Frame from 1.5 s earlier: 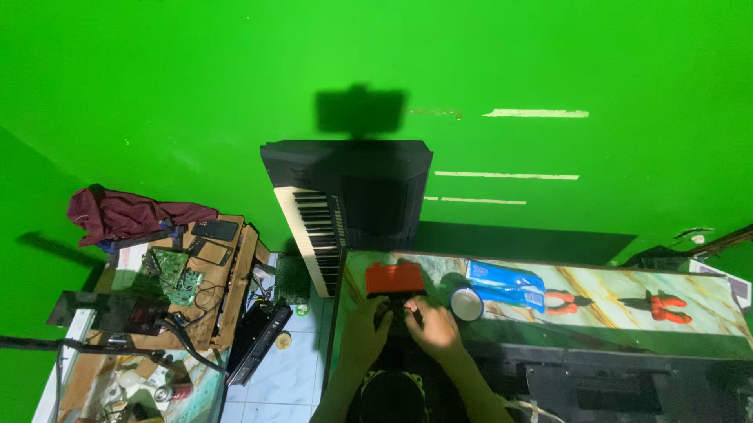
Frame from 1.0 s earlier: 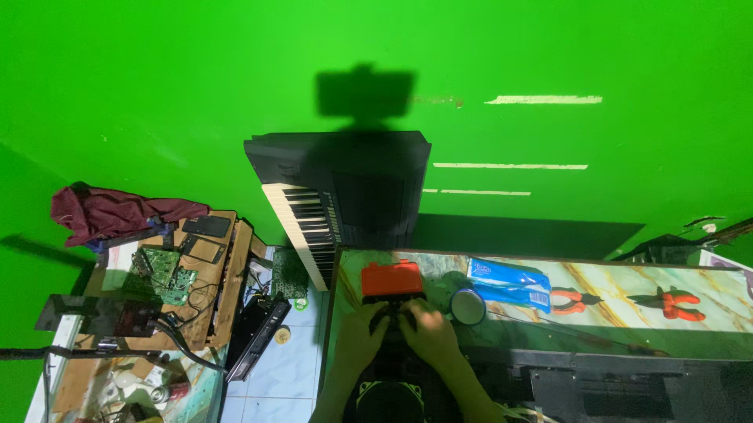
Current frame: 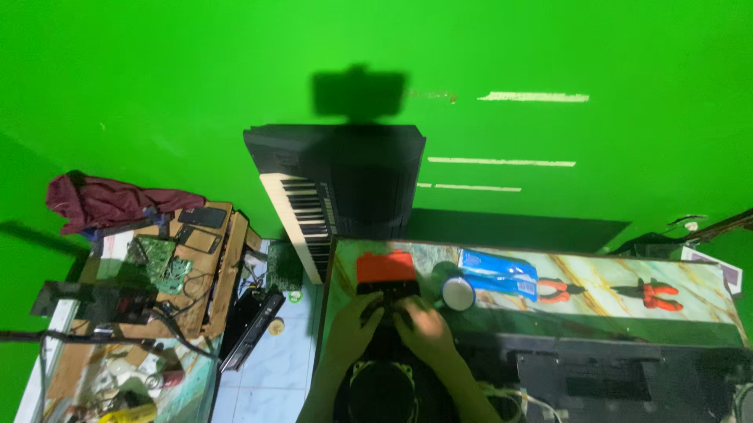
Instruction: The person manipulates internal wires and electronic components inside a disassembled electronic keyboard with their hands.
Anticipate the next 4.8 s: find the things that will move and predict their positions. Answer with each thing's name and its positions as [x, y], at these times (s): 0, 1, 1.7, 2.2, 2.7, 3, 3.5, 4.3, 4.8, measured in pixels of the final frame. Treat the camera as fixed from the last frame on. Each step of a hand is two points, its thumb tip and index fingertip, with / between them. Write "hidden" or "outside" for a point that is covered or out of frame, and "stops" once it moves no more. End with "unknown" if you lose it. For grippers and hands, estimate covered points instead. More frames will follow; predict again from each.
left hand: [381, 311]/[380, 293] outside outside outside outside outside outside outside outside
right hand: [406, 321]/[406, 304] outside outside outside outside outside outside outside outside

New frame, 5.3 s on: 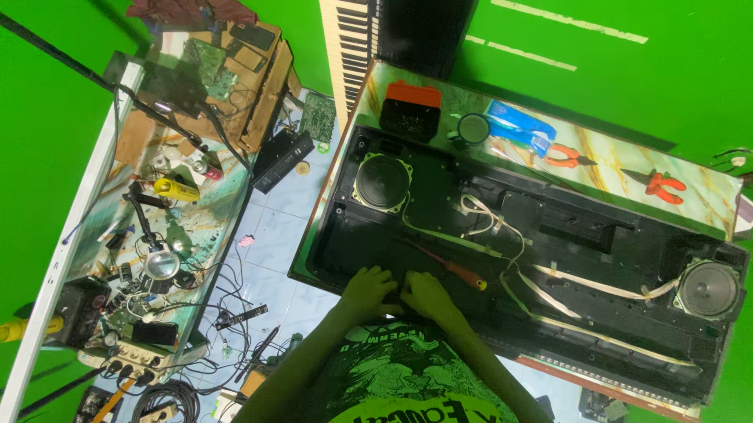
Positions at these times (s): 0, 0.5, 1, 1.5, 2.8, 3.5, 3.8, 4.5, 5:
red screwdriver with yellow end cap: [452, 267] [452, 267] [452, 267] [452, 267] hidden [440, 259] [470, 241] [469, 237] [469, 225]
left hand: [400, 313]/[393, 288] [401, 308]/[394, 295] [401, 303]/[391, 295] [404, 304]/[394, 296] [427, 268]/[431, 259] [435, 269]/[440, 256] [431, 242]/[435, 234] [434, 241]/[433, 238] [431, 241]/[432, 240]
right hand: [402, 294]/[408, 287] [403, 296]/[409, 289] [405, 296]/[407, 289] [407, 295]/[411, 291] [433, 278]/[433, 269] [438, 269]/[444, 251] [464, 252]/[473, 229] [484, 234]/[461, 240] [480, 218]/[456, 223]

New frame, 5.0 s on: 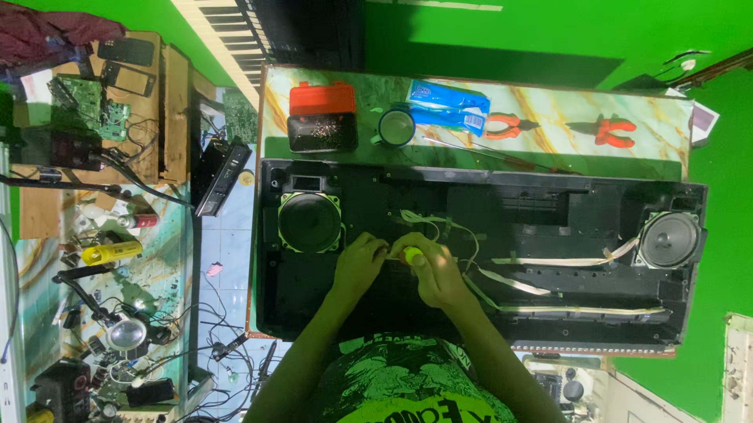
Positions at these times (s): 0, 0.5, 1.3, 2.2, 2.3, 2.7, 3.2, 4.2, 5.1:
red screwdriver with yellow end cap: [408, 255] [394, 272] [393, 277] [390, 270] [388, 273] [394, 263] [385, 264] [393, 263] [398, 264]
right hand: [416, 251]/[396, 250] [400, 275]/[385, 271] [395, 282]/[385, 276] [385, 270]/[381, 265] [381, 273]/[379, 269] [393, 268]/[382, 253] [372, 270]/[387, 255] [380, 266]/[394, 253] [389, 266]/[397, 258]

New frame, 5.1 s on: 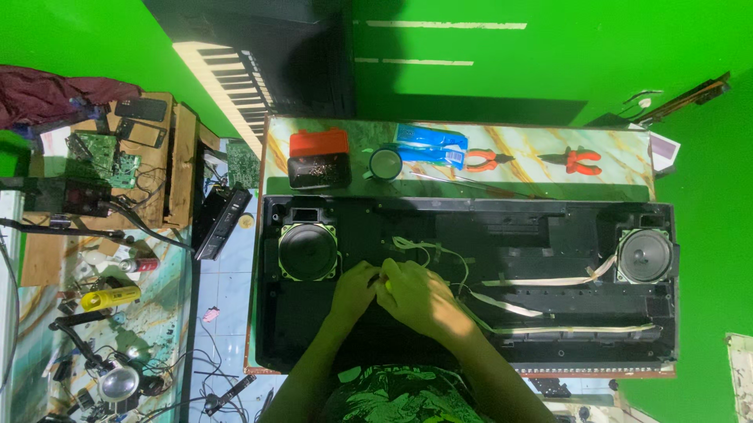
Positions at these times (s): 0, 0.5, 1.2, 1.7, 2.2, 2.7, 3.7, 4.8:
right hand: [379, 287]/[387, 280] [365, 290]/[382, 274] [378, 288]/[384, 280] [365, 286]/[387, 278] [368, 291]/[378, 276] [376, 285]/[379, 265] [372, 303]/[378, 276] [368, 294]/[383, 288]

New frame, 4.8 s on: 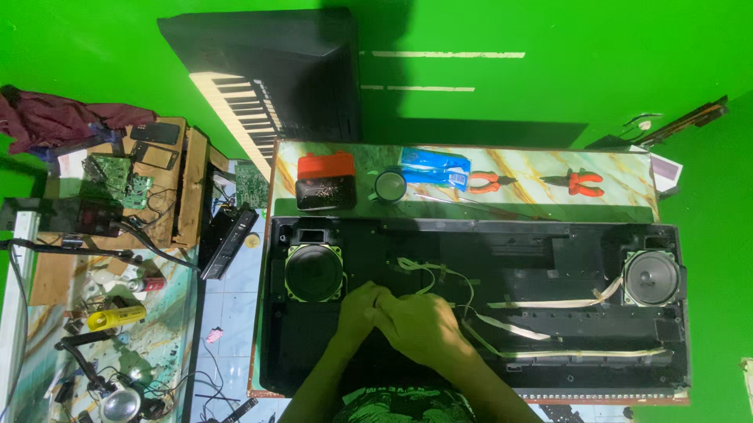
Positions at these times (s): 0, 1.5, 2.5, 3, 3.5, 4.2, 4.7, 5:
right hand: [372, 315]/[387, 310] [379, 317]/[398, 299] [388, 293]/[399, 277] [383, 314]/[388, 300] [388, 299]/[407, 313] [384, 322]/[390, 297] [385, 309]/[389, 294] [384, 317]/[387, 291]

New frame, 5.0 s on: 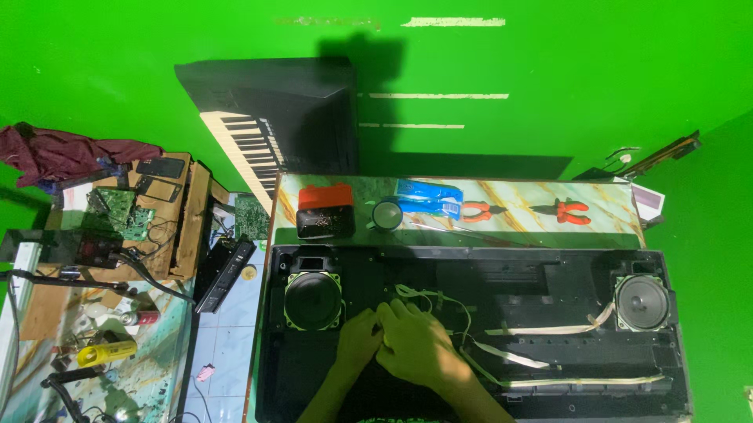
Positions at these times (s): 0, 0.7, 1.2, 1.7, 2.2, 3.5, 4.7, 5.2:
right hand: [380, 345]/[384, 319] [384, 338]/[390, 325] [376, 354]/[378, 328] [382, 334]/[396, 319] [407, 328]/[408, 303] [412, 316]/[415, 297] [385, 328]/[385, 306] [418, 312]/[407, 304]

